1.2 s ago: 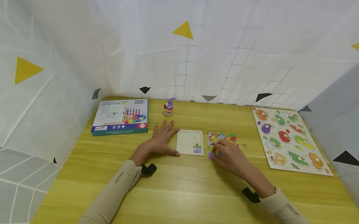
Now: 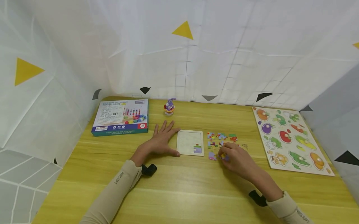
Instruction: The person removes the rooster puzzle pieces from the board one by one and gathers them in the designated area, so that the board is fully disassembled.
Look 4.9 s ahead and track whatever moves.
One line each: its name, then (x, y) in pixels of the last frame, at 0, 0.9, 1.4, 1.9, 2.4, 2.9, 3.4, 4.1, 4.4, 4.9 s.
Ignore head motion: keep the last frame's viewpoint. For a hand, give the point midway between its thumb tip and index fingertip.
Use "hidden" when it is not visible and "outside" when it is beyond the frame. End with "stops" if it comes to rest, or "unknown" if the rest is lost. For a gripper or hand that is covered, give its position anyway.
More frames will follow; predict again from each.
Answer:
purple and green jigsaw corner piece: (197, 149) (197, 149) (197, 149) (197, 149) (198, 149) (197, 149) (198, 149) (203, 151) (211, 154) (224, 158)
right hand: (225, 159) (217, 153) (210, 151) (202, 151) (199, 150) (199, 150) (199, 151) (204, 152) (212, 155) (225, 158)

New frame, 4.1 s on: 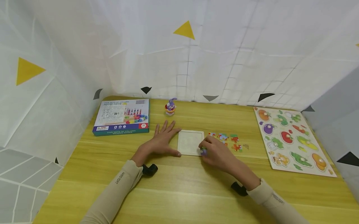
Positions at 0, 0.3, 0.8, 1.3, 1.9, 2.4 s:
purple and green jigsaw corner piece: (204, 151) (212, 154) (225, 158) (233, 159) (239, 158) hidden
right hand: (205, 153) (213, 155) (226, 159) (234, 160) (239, 159) unknown

